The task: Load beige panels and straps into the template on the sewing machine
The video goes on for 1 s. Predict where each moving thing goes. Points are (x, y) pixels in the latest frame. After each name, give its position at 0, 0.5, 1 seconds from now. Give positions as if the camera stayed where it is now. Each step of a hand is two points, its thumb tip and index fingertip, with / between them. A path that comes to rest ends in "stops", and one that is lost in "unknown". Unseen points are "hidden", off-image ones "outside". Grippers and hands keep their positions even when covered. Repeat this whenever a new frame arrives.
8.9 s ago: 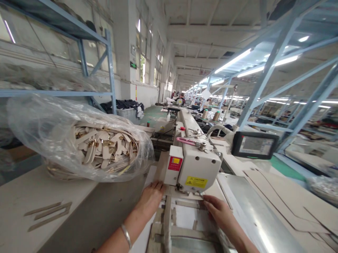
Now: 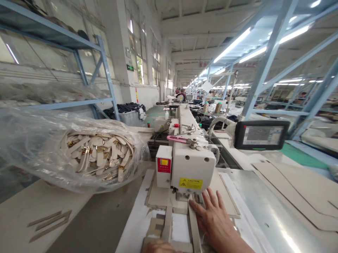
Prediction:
beige panel: (187, 197) (192, 198) (197, 197)
beige strap with gold buckles: (194, 232) (193, 229) (213, 230)
right hand: (204, 219)/(189, 201) outside/(191, 225) unknown

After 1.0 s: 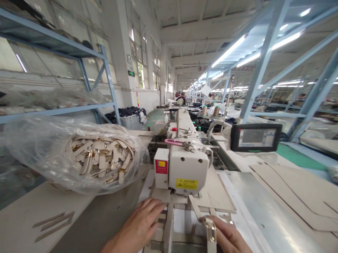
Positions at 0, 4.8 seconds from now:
beige panel: (301, 190) (313, 217)
left hand: (152, 222)/(167, 207) (258, 234)/(262, 228)

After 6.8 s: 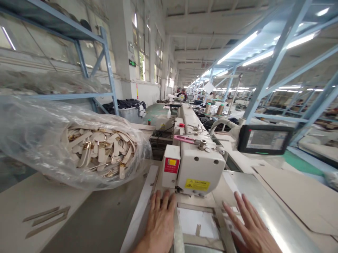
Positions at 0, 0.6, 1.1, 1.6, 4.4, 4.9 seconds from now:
beige strap with gold buckles: (178, 238) (225, 239) (222, 227) (226, 234) (210, 246) (202, 233)
left hand: (173, 216)/(174, 196) (162, 215)/(174, 198) (166, 223)/(170, 199) (165, 216)/(175, 198) unknown
right hand: (235, 229)/(223, 205) (218, 223)/(214, 203) (223, 229)/(217, 206) (225, 224)/(216, 203) (215, 244)/(197, 210) (200, 220)/(191, 199)

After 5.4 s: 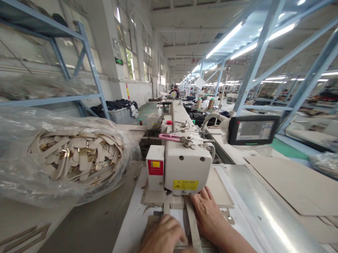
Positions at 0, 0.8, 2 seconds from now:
beige strap with gold buckles: (193, 229) (195, 232) (188, 239)
left hand: (189, 244)/(181, 245) (185, 225)/(188, 203) (183, 240)/(181, 211)
right hand: (198, 214)/(186, 197) (199, 214)/(186, 198) (188, 219)/(178, 208)

